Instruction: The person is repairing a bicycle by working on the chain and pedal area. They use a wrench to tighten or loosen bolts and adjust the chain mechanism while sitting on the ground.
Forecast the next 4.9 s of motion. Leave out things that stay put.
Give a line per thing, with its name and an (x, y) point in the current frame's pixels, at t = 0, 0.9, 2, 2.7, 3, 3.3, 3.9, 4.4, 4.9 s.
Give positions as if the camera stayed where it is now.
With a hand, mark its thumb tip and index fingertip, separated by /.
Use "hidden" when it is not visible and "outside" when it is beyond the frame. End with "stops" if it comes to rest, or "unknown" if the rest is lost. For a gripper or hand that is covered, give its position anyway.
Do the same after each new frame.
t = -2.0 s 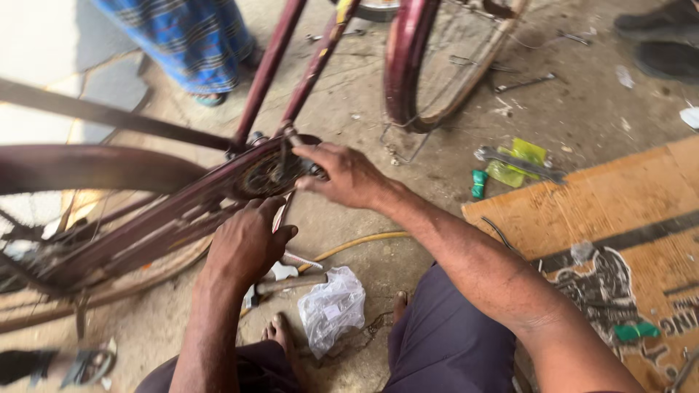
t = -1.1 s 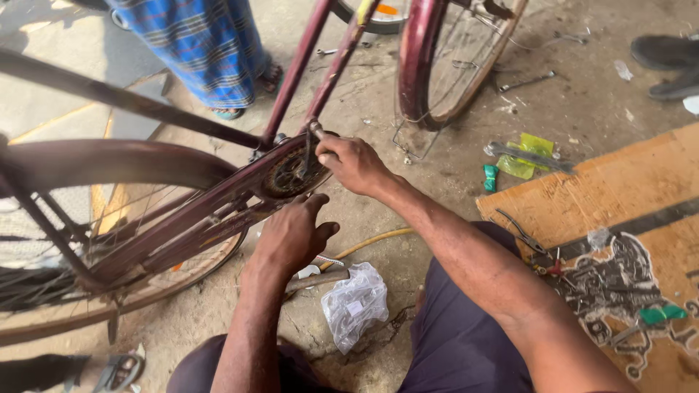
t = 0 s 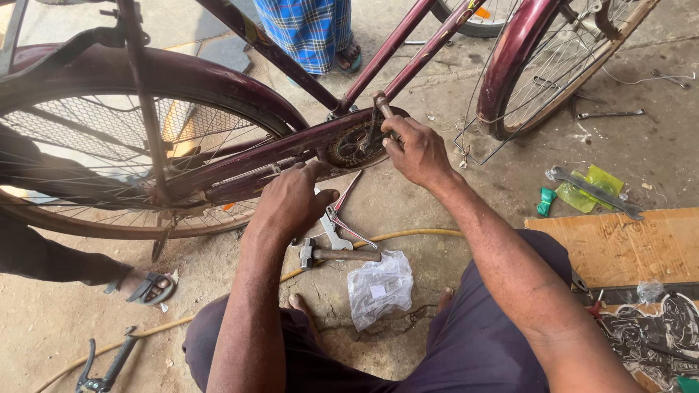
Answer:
left hand: (337, 196)/(322, 169) (181, 104)/(150, 102) (236, 123)/(220, 125) (247, 104)/(233, 110) (261, 108)/(251, 115) (260, 104)/(253, 117) (269, 113)/(251, 114) (321, 157)/(309, 147) (337, 169)/(320, 159)
right hand: (387, 142)/(387, 128) (382, 132)/(391, 122) (381, 138)/(383, 122) (383, 139)/(385, 127) (385, 141)/(386, 129) (385, 140)/(386, 128) (380, 142)/(382, 133) (374, 140)/(377, 126) (376, 149)/(388, 113)

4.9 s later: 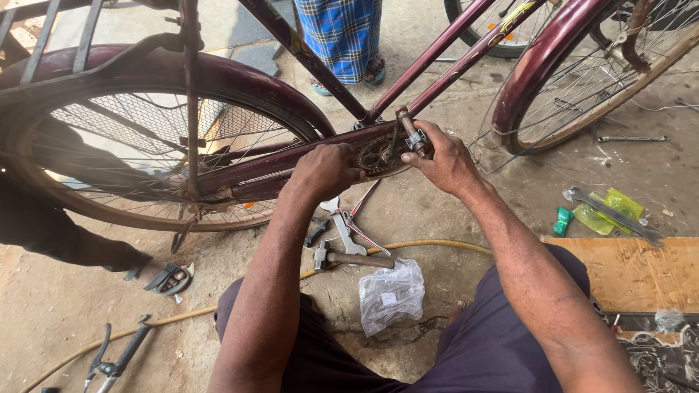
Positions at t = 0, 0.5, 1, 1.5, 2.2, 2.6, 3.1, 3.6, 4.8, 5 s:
left hand: (364, 178)/(349, 168) (367, 175)/(358, 161) (407, 174)/(398, 148) (406, 176)/(396, 148) (415, 171)/(404, 140) (408, 167)/(400, 137) (410, 168)/(411, 132) (414, 171)/(407, 127) (385, 181)/(381, 154) (390, 182)/(382, 156)
right hand: (402, 160)/(416, 126) (410, 172)/(414, 132) (408, 166)/(418, 138) (409, 169)/(413, 111) (409, 166)/(414, 145) (411, 155)/(410, 124) (422, 135)/(425, 136) (420, 149)/(419, 137) (413, 158)/(414, 132) (413, 161)/(414, 132)

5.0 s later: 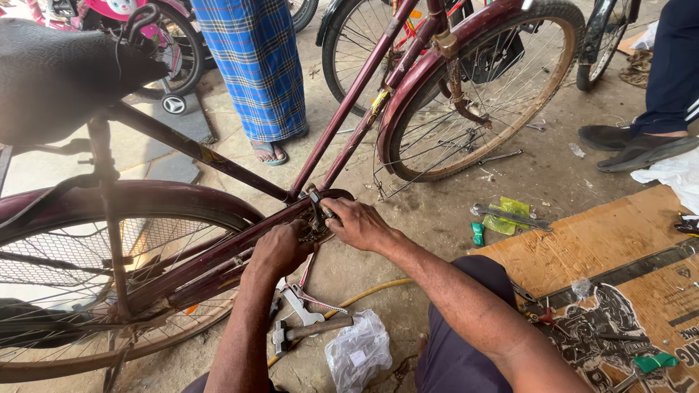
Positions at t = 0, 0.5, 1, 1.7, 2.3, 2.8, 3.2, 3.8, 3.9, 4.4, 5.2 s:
left hand: (317, 247)/(305, 226) (311, 249)/(301, 230) (315, 246)/(306, 226) (306, 243)/(299, 222) (316, 245)/(307, 229) (320, 249)/(310, 229) (321, 249)/(312, 228) (317, 250)/(308, 233) (317, 249)/(308, 232) (310, 250)/(306, 233) (302, 245)/(295, 226)
right hand: (331, 223)/(326, 201) (327, 225)/(317, 209) (329, 229)/(321, 217) (326, 229)/(324, 203) (330, 229)/(338, 212) (333, 230)/(332, 200) (332, 231)/(335, 216) (332, 233)/(322, 211) (333, 233)/(323, 216) (334, 230)/(327, 214) (334, 230)/(329, 218)

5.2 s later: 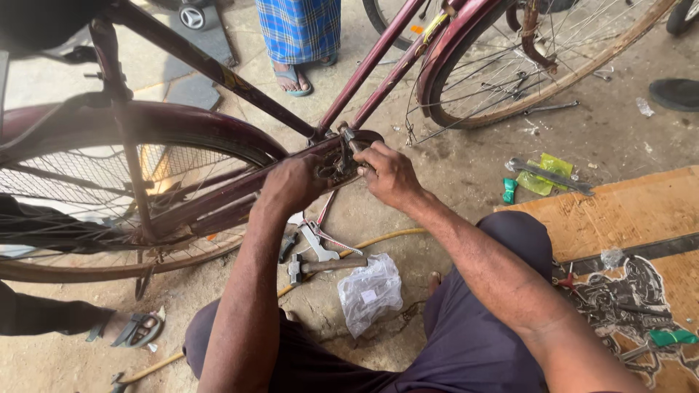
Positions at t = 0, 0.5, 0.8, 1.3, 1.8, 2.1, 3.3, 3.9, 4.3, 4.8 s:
left hand: (327, 184)/(321, 163) (333, 186)/(326, 167) (343, 190)/(335, 160) (348, 192)/(341, 162) (349, 194)/(343, 164) (351, 195)/(343, 172) (351, 193)/(344, 166) (353, 190)/(346, 166) (351, 174)/(347, 161) (337, 154)/(345, 159)
right hand: (362, 171)/(358, 158) (366, 167)/(356, 153) (366, 166)/(355, 151) (366, 163)/(353, 148) (367, 167)/(354, 150) (368, 167)/(355, 152) (365, 170)/(353, 152) (362, 169)/(352, 154) (360, 158)/(359, 148) (371, 131)/(368, 131)

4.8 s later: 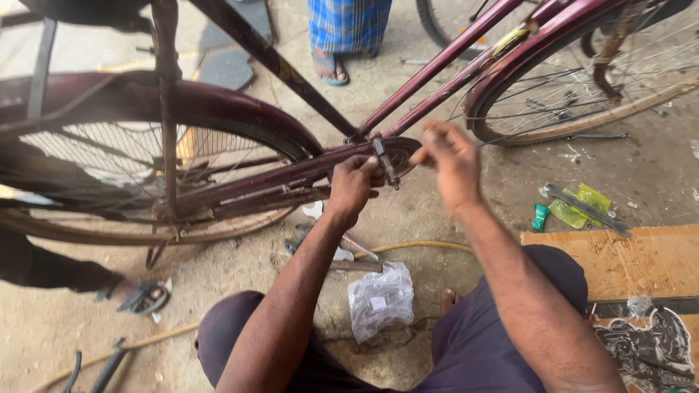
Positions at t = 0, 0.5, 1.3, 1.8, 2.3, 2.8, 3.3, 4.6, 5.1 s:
crank arm with metal pedal spindle: (382, 156) (386, 165) (381, 164) (379, 158) (340, 195) (327, 219) (327, 219) (332, 209) (357, 213)
left hand: (375, 159)/(381, 164) (382, 147)/(388, 158) (379, 153)/(386, 164) (368, 147)/(375, 162) (337, 171)/(328, 184) (321, 193)/(317, 195) (320, 209)/(321, 214) (307, 182)/(311, 181) (312, 190)/(313, 185)
right hand: (417, 142)/(412, 140) (398, 162)/(395, 174) (379, 179)/(385, 194) (389, 172)/(381, 192) (326, 199)/(321, 212) (313, 225)/(313, 242) (315, 227)/(315, 239) (274, 245)/(272, 226) (335, 250)/(343, 251)

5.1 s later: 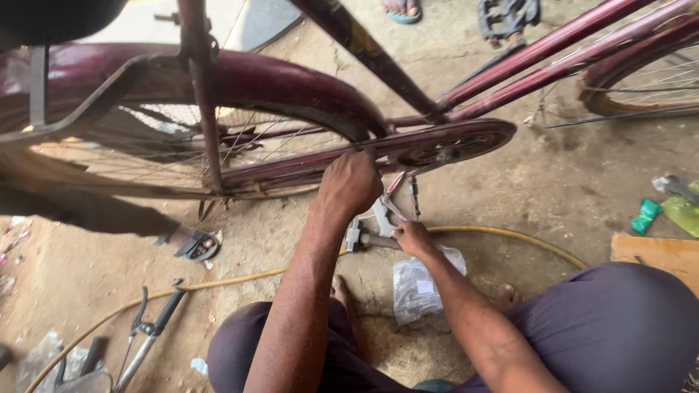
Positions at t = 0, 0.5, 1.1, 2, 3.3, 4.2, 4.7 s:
crank arm with metal pedal spindle: (414, 188) (412, 186) (512, 164) (546, 125) (549, 128) (547, 132) (540, 128)
left hand: (366, 171)/(368, 164) (388, 160)/(383, 162) (386, 159)/(384, 150) (393, 146)/(384, 127) (406, 140)/(400, 127) (409, 140)/(400, 128) (411, 137)/(402, 128)
right hand: (384, 227)/(393, 228) (400, 204)/(402, 206) (524, 178)/(527, 176) (552, 141)/(541, 151) (559, 144)/(551, 150) (566, 147)/(552, 150) (560, 146)/(548, 148)

